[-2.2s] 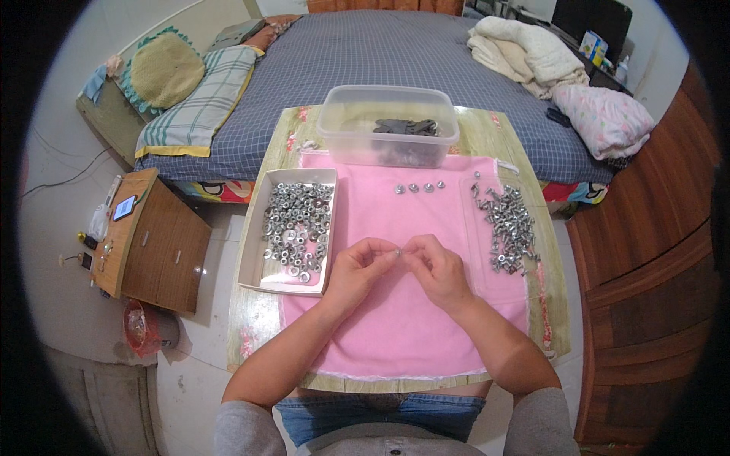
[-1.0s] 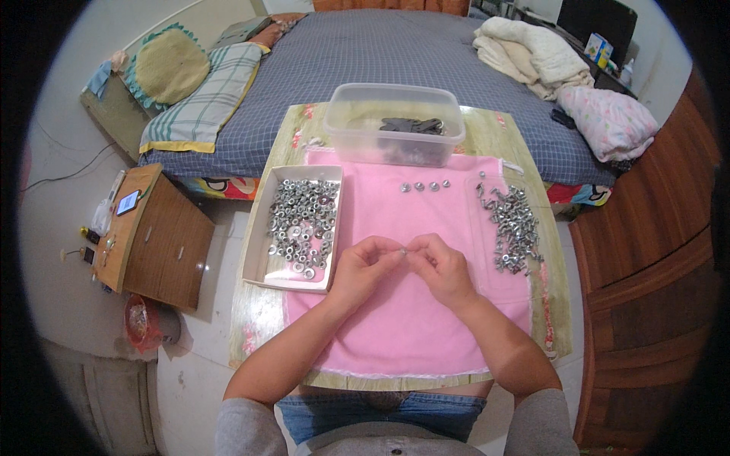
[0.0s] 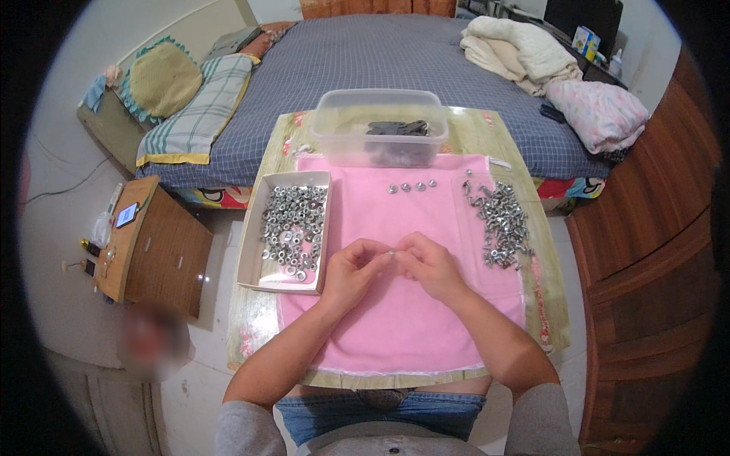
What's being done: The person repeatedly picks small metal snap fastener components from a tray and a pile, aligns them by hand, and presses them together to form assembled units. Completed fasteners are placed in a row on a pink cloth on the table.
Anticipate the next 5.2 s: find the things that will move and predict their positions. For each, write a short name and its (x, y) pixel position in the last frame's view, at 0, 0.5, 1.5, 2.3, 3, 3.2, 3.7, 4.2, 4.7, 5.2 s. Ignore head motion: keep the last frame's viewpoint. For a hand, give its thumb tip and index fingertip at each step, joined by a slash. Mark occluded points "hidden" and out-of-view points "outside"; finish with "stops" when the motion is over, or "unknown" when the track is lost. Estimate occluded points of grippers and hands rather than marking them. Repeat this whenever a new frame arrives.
small silver assembled fastener: (392, 253) (376, 200) (377, 191) stops
small silver screw fastener: hidden hidden hidden hidden (458, 205) (425, 220) (400, 233) (396, 240) (396, 241) (381, 249)
small silver washer: hidden hidden hidden hidden hidden hidden hidden hidden (322, 226) (366, 253)
left hand: (388, 257)/(387, 252) (371, 201)/(368, 197) (367, 244)/(367, 231) (357, 257)/(363, 246) (289, 228)/(288, 217) (285, 234)/(283, 224) (298, 242)/(296, 232) (300, 246)/(297, 237) (322, 230)/(322, 225) (364, 255)/(362, 251)
right hand: (397, 254)/(398, 255) (394, 261)/(395, 255) (391, 264)/(391, 258) (482, 208)/(481, 204) (468, 214)/(464, 208) (433, 225)/(427, 222) (406, 238)/(401, 234) (405, 242)/(401, 237) (408, 239)/(399, 235) (396, 244)/(387, 238)

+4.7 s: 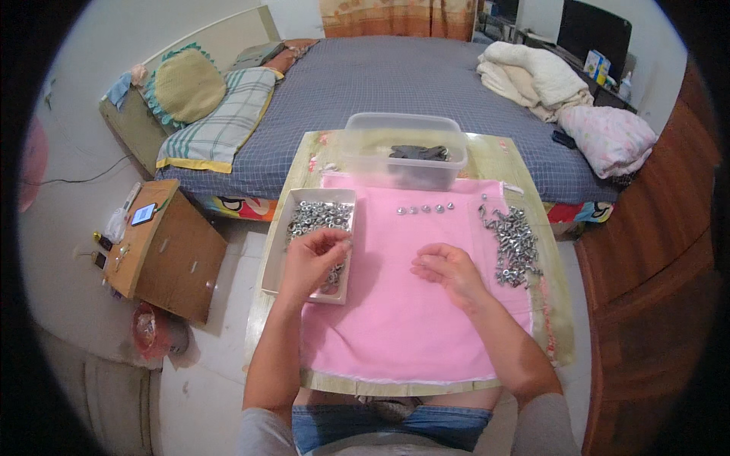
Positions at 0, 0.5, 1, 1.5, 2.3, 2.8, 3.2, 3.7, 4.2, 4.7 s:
small silver screw fastener: (415, 259) (402, 265) (401, 265) (398, 269) stops
small silver washer: (347, 241) (387, 268) (390, 268) (390, 272) (393, 271) (395, 270) stops
small silver nut: hidden hidden hidden hidden hidden hidden hidden hidden (329, 241) (384, 270)
left hand: (347, 245)/(347, 240) (385, 271)/(383, 266) (388, 272)/(385, 270) (388, 273)/(385, 270) (391, 276)/(389, 270) (388, 272)/(388, 267) (389, 271)/(390, 265) (328, 246)/(324, 232) (326, 244)/(321, 239) (381, 275)/(374, 270)
right hand: (426, 258)/(418, 253) (416, 261)/(408, 255) (411, 262)/(402, 256) (404, 261)/(406, 261) (400, 269)/(403, 269) (400, 274)/(401, 266) (402, 272)/(401, 265) (401, 272)/(400, 268) (403, 273)/(402, 268) (405, 276)/(404, 270)

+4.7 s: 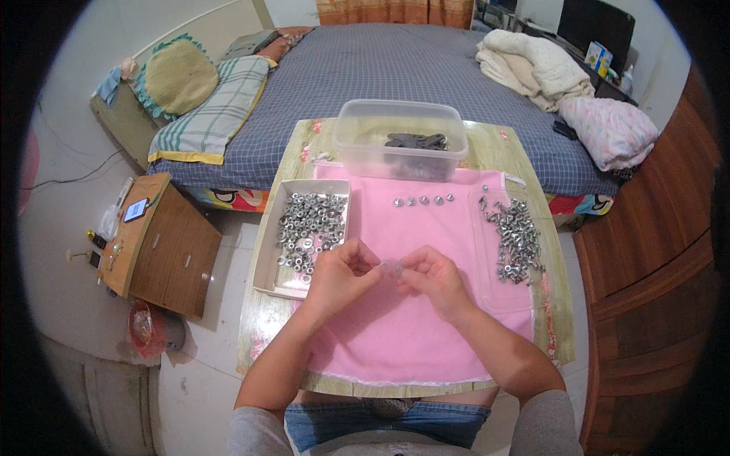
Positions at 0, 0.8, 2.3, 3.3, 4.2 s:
left hand: (378, 270)/(371, 265) (385, 275)/(386, 266) (381, 272)/(385, 266) (388, 277)/(390, 268) (397, 271)/(399, 265)
right hand: (403, 272)/(402, 265) (401, 274)/(401, 268) (397, 270)/(389, 276) (404, 266)/(397, 280) (408, 266)/(409, 279)

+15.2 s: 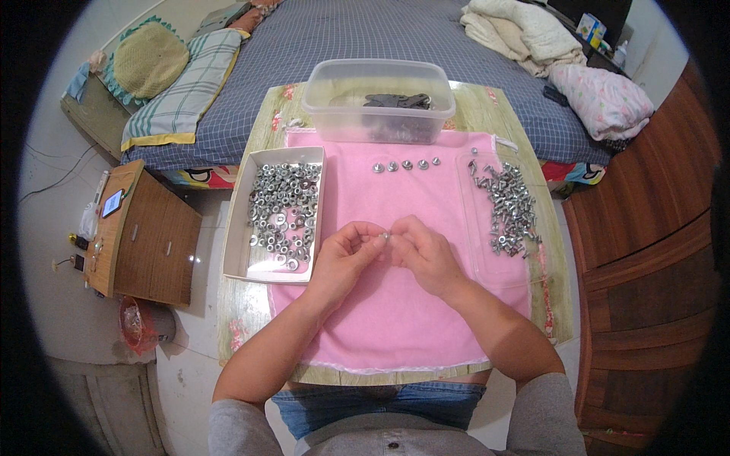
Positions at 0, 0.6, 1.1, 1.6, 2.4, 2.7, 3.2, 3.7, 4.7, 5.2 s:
small silver screw fastener: (386, 235) (386, 236) (385, 234) (386, 235) (386, 234) (374, 189) (362, 169) stops
left hand: (381, 239)/(384, 235) (380, 241)/(382, 235) (380, 240)/(383, 235) (380, 241)/(383, 236) (381, 239)/(380, 233) (368, 193)/(365, 187) (358, 166)/(356, 162) (358, 245)/(367, 228) (351, 335)/(352, 320) (330, 339)/(332, 324)
right hand: (393, 239)/(397, 236) (394, 239)/(397, 235) (394, 237)/(396, 233) (393, 237)/(396, 233) (395, 229)/(394, 232) (391, 239)/(391, 239) (389, 243)/(390, 241) (386, 246)/(386, 242) (497, 234)/(493, 228) (489, 234)/(486, 229)

